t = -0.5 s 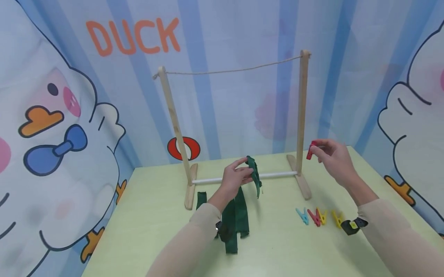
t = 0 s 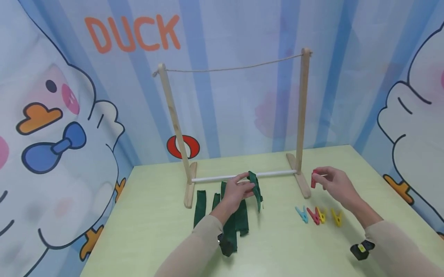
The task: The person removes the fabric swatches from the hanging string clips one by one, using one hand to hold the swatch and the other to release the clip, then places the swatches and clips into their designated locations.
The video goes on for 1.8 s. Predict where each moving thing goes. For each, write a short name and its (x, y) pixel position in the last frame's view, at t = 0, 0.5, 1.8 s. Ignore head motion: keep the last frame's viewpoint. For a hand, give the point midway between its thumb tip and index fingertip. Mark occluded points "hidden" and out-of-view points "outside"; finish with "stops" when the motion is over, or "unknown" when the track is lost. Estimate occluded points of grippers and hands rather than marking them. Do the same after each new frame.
dark green fabric strip: (257, 190) (257, 200) (256, 217)
red clothespin: (314, 180) (322, 194) (347, 221)
left hand: (248, 174) (249, 183) (251, 200)
right hand: (306, 170) (311, 183) (335, 210)

